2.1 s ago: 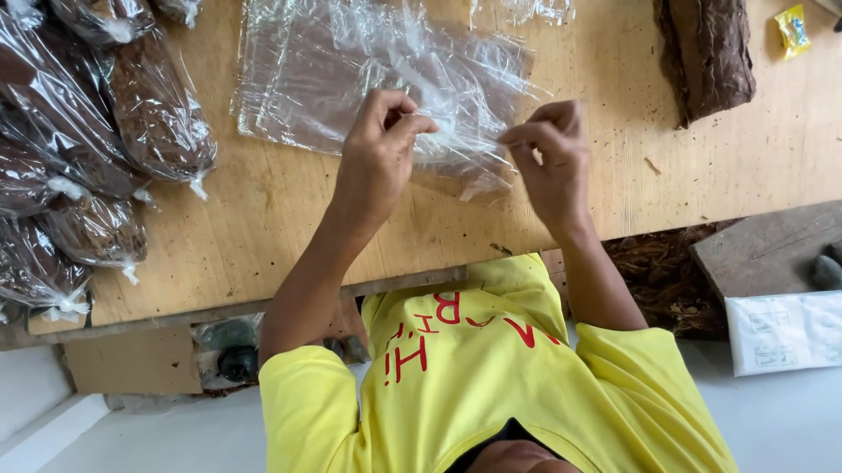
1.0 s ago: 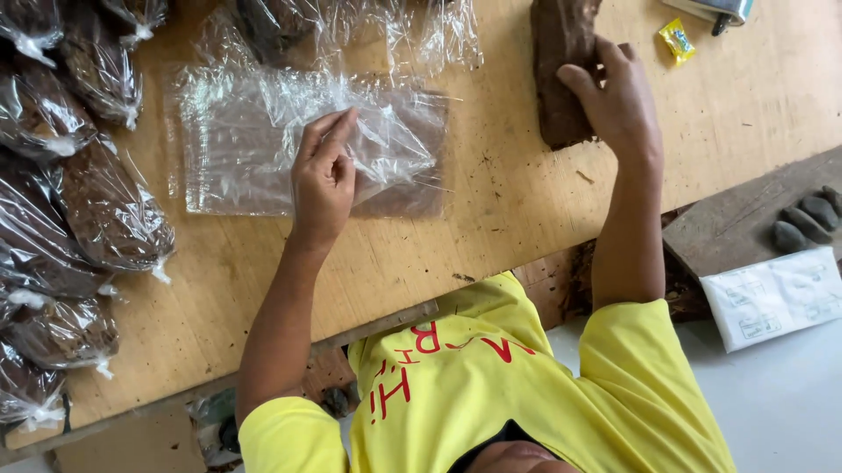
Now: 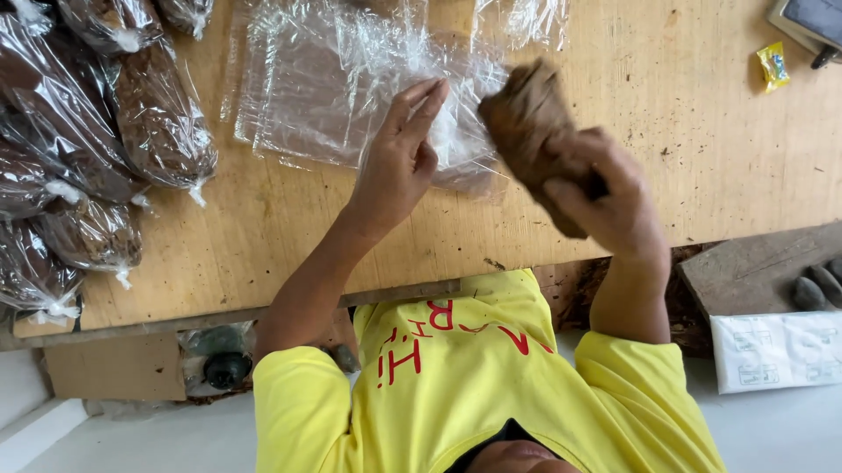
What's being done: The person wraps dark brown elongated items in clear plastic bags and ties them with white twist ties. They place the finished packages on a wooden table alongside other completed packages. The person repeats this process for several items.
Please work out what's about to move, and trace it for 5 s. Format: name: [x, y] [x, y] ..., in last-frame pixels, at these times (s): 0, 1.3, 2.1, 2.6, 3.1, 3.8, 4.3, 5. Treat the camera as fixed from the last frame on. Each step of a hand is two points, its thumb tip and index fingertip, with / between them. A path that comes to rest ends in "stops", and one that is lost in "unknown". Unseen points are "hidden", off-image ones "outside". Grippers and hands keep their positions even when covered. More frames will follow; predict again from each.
rolled brown tobacco leaf bundle: [542, 145] [483, 138] [489, 155] [470, 158] [487, 161] [470, 157] [452, 152] [475, 126]
clear plastic bag: [388, 102] [391, 93] [394, 94] [394, 98] [395, 100] [388, 101] [411, 112] [465, 101]
left hand: [425, 146]/[444, 86] [433, 147]/[473, 115] [437, 157]/[469, 119] [449, 161]/[481, 129] [455, 168]/[491, 139] [454, 182]/[486, 154] [478, 208]/[512, 188] [432, 156]/[423, 152]
right hand: [554, 177]/[556, 146] [500, 180]/[487, 149] [492, 180]/[520, 150] [490, 191]/[495, 159] [500, 198]/[531, 149] [493, 210]/[505, 179] [478, 192]/[497, 160] [503, 165]/[504, 156]

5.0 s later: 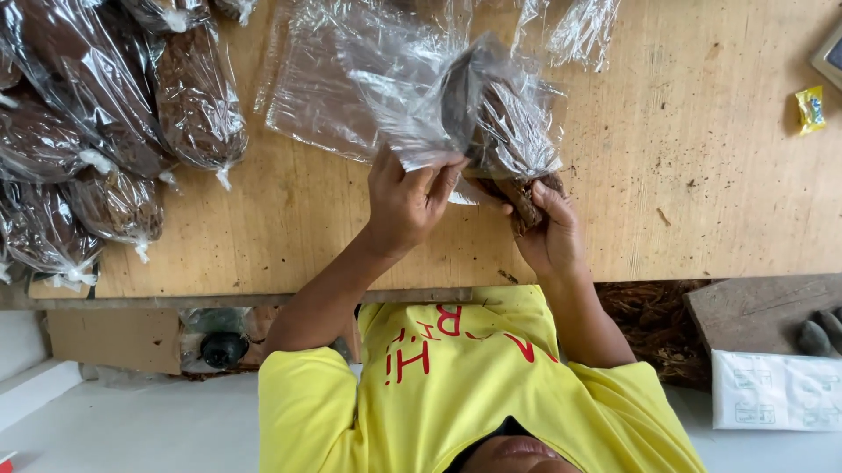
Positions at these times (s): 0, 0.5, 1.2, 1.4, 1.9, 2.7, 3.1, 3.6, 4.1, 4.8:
rolled brown tobacco leaf bundle: [507, 138] [571, 98] [517, 121] [507, 131] [495, 126] [498, 142] [461, 168] [466, 168] [489, 153] [529, 129]
clear plastic bag: [500, 112] [571, 78] [504, 98] [491, 104] [473, 104] [482, 123] [450, 151] [453, 149] [481, 126] [525, 115]
clear plastic bag: [401, 105] [408, 139] [230, 95] [235, 111] stops
left hand: [462, 163]/[454, 159] [448, 173]/[437, 185] [478, 178]/[462, 94] [395, 83]/[329, 13] [478, 190]/[471, 170] [506, 256]/[515, 247] [459, 172]/[432, 130] [485, 195]/[467, 151] [514, 227]/[471, 137] [535, 267]/[530, 255]
right hand: [530, 180]/[532, 171] [583, 159]/[582, 154] [546, 188]/[538, 176] [534, 194]/[529, 189] [528, 193]/[525, 199] [519, 209]/[613, 179] [490, 220]/[532, 201] [488, 213]/[523, 189] [507, 202]/[504, 199] [527, 182]/[543, 179]

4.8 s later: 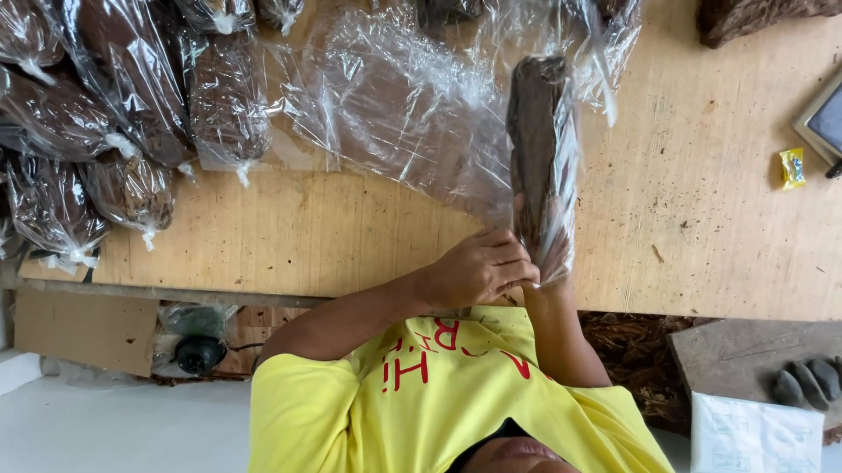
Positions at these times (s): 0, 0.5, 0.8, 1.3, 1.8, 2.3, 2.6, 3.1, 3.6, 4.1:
rolled brown tobacco leaf bundle: [542, 158] [481, 190] [473, 197] [484, 184] [463, 195] [473, 193] [462, 184] [420, 142] [421, 142] [430, 150]
clear plastic bag: [542, 145] [472, 174] [468, 180] [480, 171] [459, 180] [469, 180] [462, 172] [458, 157] [467, 148] [477, 157]
left hand: [544, 287]/[539, 275] [458, 180]/[457, 152] [466, 184]/[472, 159] [493, 217]/[493, 192] [485, 204]/[480, 183] [447, 177]/[426, 123] [473, 188]/[469, 157] [390, 120]/[423, 108] [393, 141]/[413, 117] [403, 150]/[429, 122]
right hand: [536, 207]/[552, 206] [491, 236]/[515, 229] [485, 244]/[509, 233] [496, 231]/[522, 230] [488, 241]/[493, 236] [500, 239]/[506, 235] [494, 236]/[496, 227] [515, 238]/[602, 172] [621, 218]/[656, 193] [595, 203]/[598, 189]

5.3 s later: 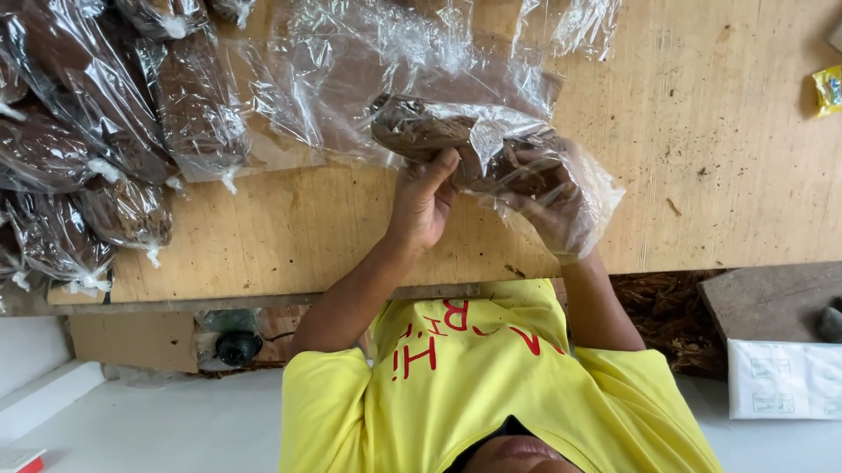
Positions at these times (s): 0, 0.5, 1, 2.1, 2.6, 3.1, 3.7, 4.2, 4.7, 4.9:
rolled brown tobacco leaf bundle: [463, 142] [463, 151] [460, 157] [446, 146] [431, 141] [412, 128] [507, 247] [540, 263] [528, 266] [531, 275]
clear plastic bag: [497, 160] [496, 168] [488, 176] [489, 169] [475, 152] [453, 129] [535, 219] [561, 241] [539, 245] [542, 252]
left hand: [455, 157]/[447, 139] [455, 145]/[440, 122] [449, 143]/[438, 129] [469, 145]/[458, 135] [433, 130]/[422, 117] [401, 128]/[406, 111] [490, 282]/[508, 273] [516, 275]/[543, 304] [583, 295]/[568, 166] [569, 269]/[580, 238]
right hand: [503, 193]/[526, 167] [530, 209]/[534, 196] [532, 198]/[519, 182] [538, 185]/[548, 167] [530, 214]/[562, 128] [630, 164]/[678, 124] [630, 184]/[528, 140] [629, 148]/[616, 147] [563, 175]/[540, 176] [586, 143]/[524, 150]

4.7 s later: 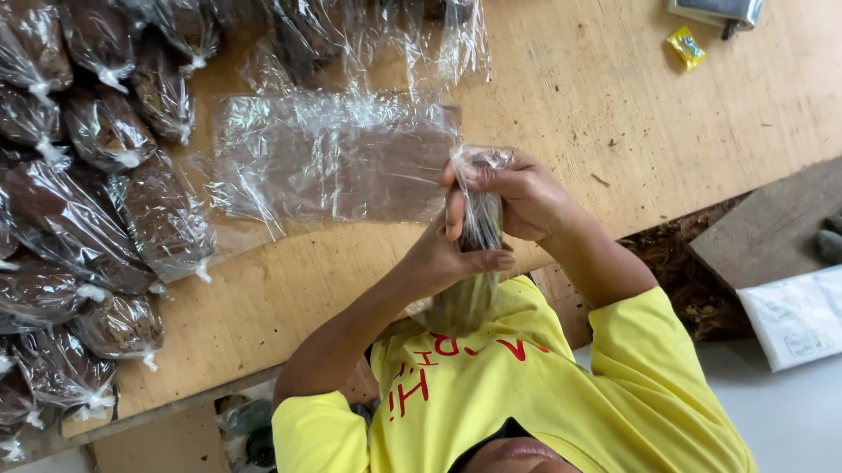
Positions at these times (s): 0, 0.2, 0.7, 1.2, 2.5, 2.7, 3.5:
rolled brown tobacco leaf bundle: [468, 260] [473, 267] [466, 264] [471, 301] [420, 298] [416, 313] [409, 329]
clear plastic bag: [471, 239] [476, 244] [465, 249] [476, 291] [430, 280] [412, 292] [415, 311]
left hand: [523, 271]/[476, 166] [508, 253]/[513, 224] [488, 221]/[500, 218] [527, 280]/[523, 269] [446, 233]/[435, 268] [426, 229]/[418, 271] [461, 307]/[434, 339]
right hand: [467, 173]/[449, 180] [468, 142]/[426, 163] [480, 154]/[455, 161] [459, 230]/[443, 249] [449, 176]/[415, 207] [504, 143]/[477, 130] [457, 283]/[450, 277]

